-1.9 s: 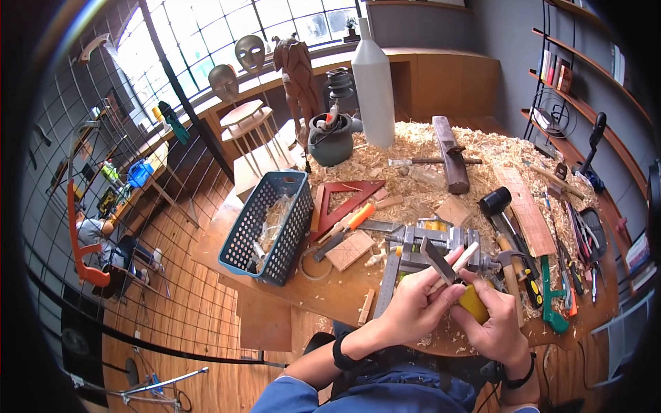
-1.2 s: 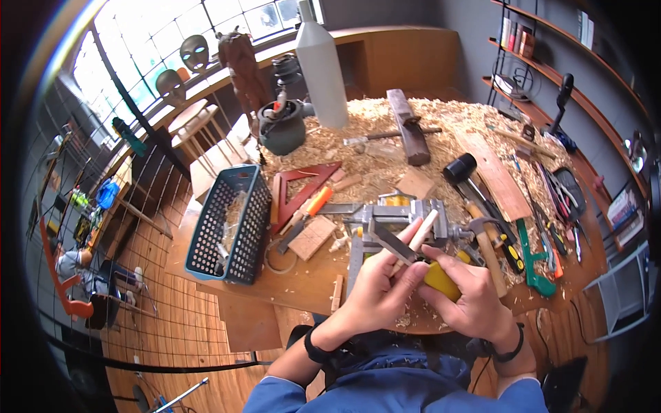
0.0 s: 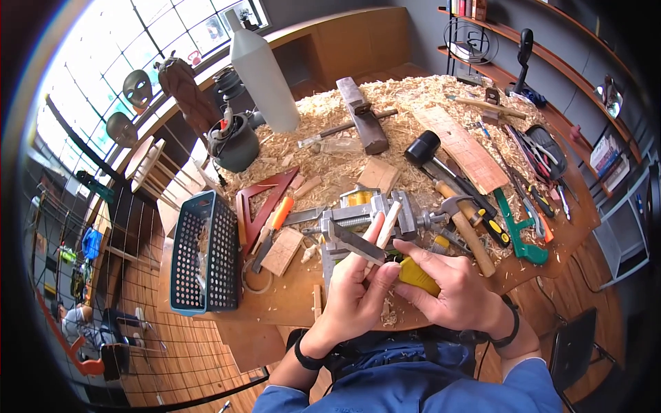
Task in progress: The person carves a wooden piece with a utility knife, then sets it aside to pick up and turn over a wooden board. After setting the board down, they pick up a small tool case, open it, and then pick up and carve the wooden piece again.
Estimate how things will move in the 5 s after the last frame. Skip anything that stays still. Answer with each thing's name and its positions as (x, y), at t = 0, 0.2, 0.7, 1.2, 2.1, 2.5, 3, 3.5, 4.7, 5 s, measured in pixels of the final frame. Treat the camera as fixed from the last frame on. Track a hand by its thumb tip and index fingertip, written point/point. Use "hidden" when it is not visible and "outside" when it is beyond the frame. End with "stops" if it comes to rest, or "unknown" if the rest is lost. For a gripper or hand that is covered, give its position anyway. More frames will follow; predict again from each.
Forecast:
yellow and black utility knife: (399, 265) (402, 261) (407, 253) (405, 258) (433, 246) (429, 248) (416, 244) (399, 248) (404, 248) (409, 246)
small carved wooden stick: (383, 235) (389, 228) (393, 227) (393, 226) (422, 221) (412, 226) (389, 231) (385, 224) (393, 217) (394, 220)
left hand: (393, 268)/(378, 220) (399, 263)/(386, 214) (400, 259)/(389, 216) (400, 261)/(389, 213) (431, 249)/(428, 208) (422, 249)/(415, 211) (409, 247)/(396, 209) (395, 248)/(390, 210) (395, 236)/(392, 205) (377, 229)/(385, 206)
right hand: (399, 292)/(402, 242) (402, 289)/(404, 239) (404, 280)/(410, 231) (403, 285)/(407, 233) (432, 271)/(437, 222) (424, 273)/(433, 222) (413, 271)/(420, 221) (399, 276)/(401, 227) (410, 273)/(406, 229) (414, 272)/(413, 231)

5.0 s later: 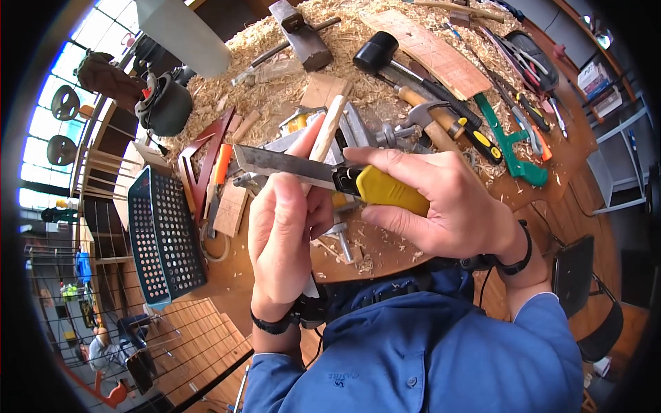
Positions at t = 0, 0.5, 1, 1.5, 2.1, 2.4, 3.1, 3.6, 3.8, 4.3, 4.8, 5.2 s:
yellow and black utility knife: (356, 181) (348, 190) (352, 169) (368, 159) (357, 181) (360, 187) (352, 176) (352, 183) (347, 183) (341, 188) (347, 190) (348, 186)
small carved wooden stick: (321, 147) (305, 160) (308, 142) (327, 146) (320, 157) (322, 157) (321, 158) (318, 152) (325, 152) (313, 153) (315, 151) (320, 151)
left hand: (277, 171)/(314, 128) (247, 189)/(296, 133) (306, 184)/(310, 137) (332, 190)/(334, 136) (333, 187)/(317, 130) (335, 185)/(315, 130) (336, 183)/(336, 144) (334, 193)/(321, 133) (334, 189)/(333, 147) (328, 189)/(315, 133) (332, 192)/(317, 131) (334, 186)/(321, 136)
right hand: (369, 219)/(359, 157) (359, 227)/(338, 165) (362, 206)/(342, 137) (381, 191)/(365, 108) (366, 212)/(348, 135) (371, 215)/(352, 139) (358, 208)/(340, 132) (353, 219)/(342, 138) (357, 216)/(342, 141) (357, 223)/(333, 145) (362, 227)/(339, 149) (360, 220)/(342, 146)

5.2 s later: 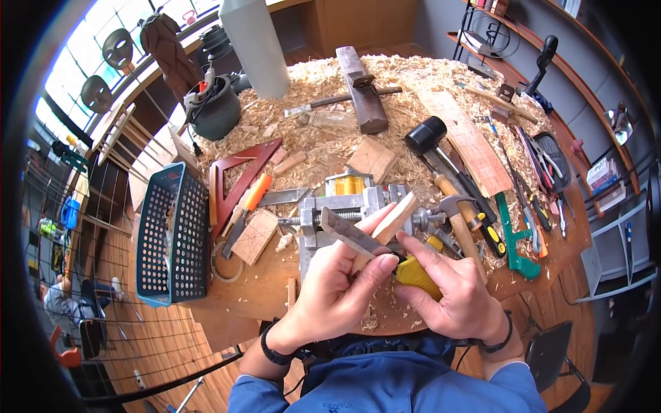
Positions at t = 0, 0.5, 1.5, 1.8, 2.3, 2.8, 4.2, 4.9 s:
yellow and black utility knife: (399, 264) (405, 263) (416, 261) (421, 237) (415, 242) (406, 252) (426, 276) (452, 275)
small carved wooden stick: (385, 230) (388, 231) (385, 226) (382, 222) (374, 224) (374, 222) (347, 93) (418, 82)
left hand: (391, 263)/(387, 216) (397, 273)/(396, 220) (390, 265)/(387, 202) (375, 251)/(383, 203) (357, 236)/(389, 210) (360, 232)/(389, 206) (343, 96)/(361, 81) (419, 118)/(400, 71)
right hand: (398, 292)/(405, 233) (404, 293)/(407, 233) (418, 289)/(408, 247) (421, 256)/(414, 220) (426, 252)/(409, 233) (408, 270)/(400, 236) (375, 331)/(396, 308) (380, 310)/(400, 294)

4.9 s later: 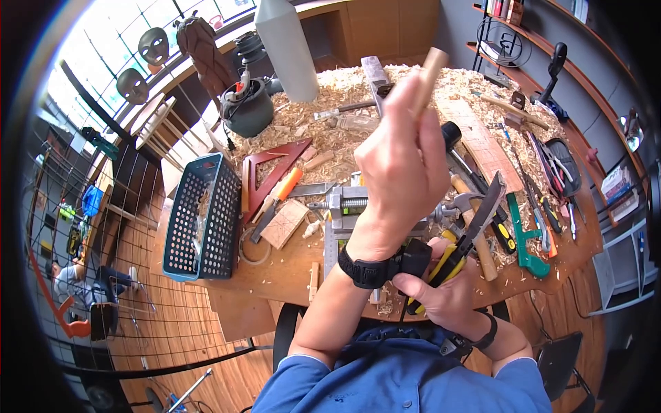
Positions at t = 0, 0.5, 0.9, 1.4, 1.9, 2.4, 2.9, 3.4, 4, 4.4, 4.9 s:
yellow and black utility knife: (460, 250) (465, 253) (456, 244) (504, 134) (509, 119) (475, 122) (485, 138) (503, 137) (524, 163) (484, 157) (442, 223)
small carved wooden stick: (426, 86) (401, 101) (388, 94) (459, 238) (436, 245) (411, 242) (416, 237) (425, 244) (418, 246) (377, 184) (390, 200)
left hand: (427, 113)/(412, 78) (407, 115)/(414, 103) (393, 114)/(390, 95) (473, 247)/(466, 260) (493, 274)/(458, 270) (470, 255)/(424, 261) (474, 254)/(428, 260) (473, 270)/(432, 266) (466, 277)/(428, 266) (380, 181)/(404, 179) (387, 209)/(401, 189)
right hand: (396, 280)/(415, 267) (400, 273)/(422, 264) (404, 271)/(415, 251) (486, 110)/(473, 114) (498, 88)/(489, 92) (460, 113)/(460, 119) (456, 125)/(447, 130) (479, 117)/(473, 127) (497, 135)/(490, 138) (460, 178)/(450, 176) (429, 238)/(440, 199)

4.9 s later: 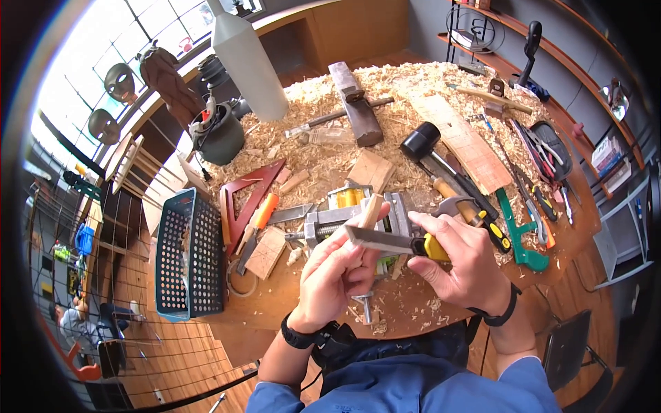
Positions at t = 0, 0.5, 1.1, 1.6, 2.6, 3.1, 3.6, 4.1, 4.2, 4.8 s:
yellow and black utility knife: (423, 246) (407, 243) (407, 244) (400, 253) (393, 257) (394, 260) (396, 255) (441, 219) (434, 222) (430, 251)
small carved wooden stick: (364, 227) (366, 243) (368, 230) (371, 235) (363, 240) (367, 240) (366, 242) (366, 225) (368, 225) (376, 240)
left hand: (358, 242)/(375, 211) (355, 246)/(381, 218) (362, 250)/(379, 212) (374, 250)/(377, 219) (370, 253)/(373, 225) (369, 253)/(375, 229) (373, 249)/(378, 225) (363, 252)/(368, 208) (365, 255)/(370, 208) (380, 262)/(382, 225)
right hand: (409, 264)/(419, 218) (404, 265)/(405, 207) (404, 265)/(405, 212) (408, 273)/(407, 222) (400, 283)/(400, 224) (399, 286)/(398, 226) (402, 283)/(403, 222) (431, 240)/(438, 201) (424, 247)/(431, 210) (407, 277)/(412, 230)

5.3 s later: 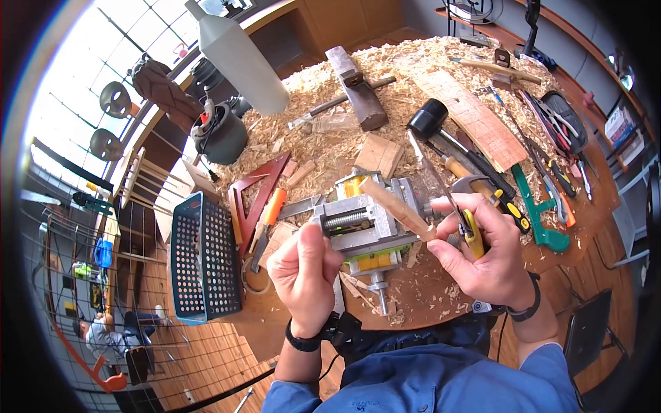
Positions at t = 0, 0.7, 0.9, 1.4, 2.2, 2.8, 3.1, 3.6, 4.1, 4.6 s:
yellow and black utility knife: (466, 223) (456, 228) (471, 220) (481, 215) (414, 244) (412, 250) stops
small carved wooden stick: (397, 209) (388, 222) (387, 242) (407, 240) (381, 238) stops
left hand: (314, 239)/(323, 237) (365, 249)/(339, 196) (369, 255)/(346, 237) (397, 261)/(399, 238) (372, 251)/(390, 217) (370, 268)/(393, 220) (397, 263)/(392, 219) (397, 264)/(389, 220) (393, 262)/(381, 218) (395, 262)/(384, 217)
right hand: (435, 244)/(439, 207) (434, 249)/(434, 210) (433, 246)/(441, 206) (436, 240)/(451, 202) (421, 263)/(419, 222) (419, 269)/(419, 229) (416, 270)/(418, 228) stops

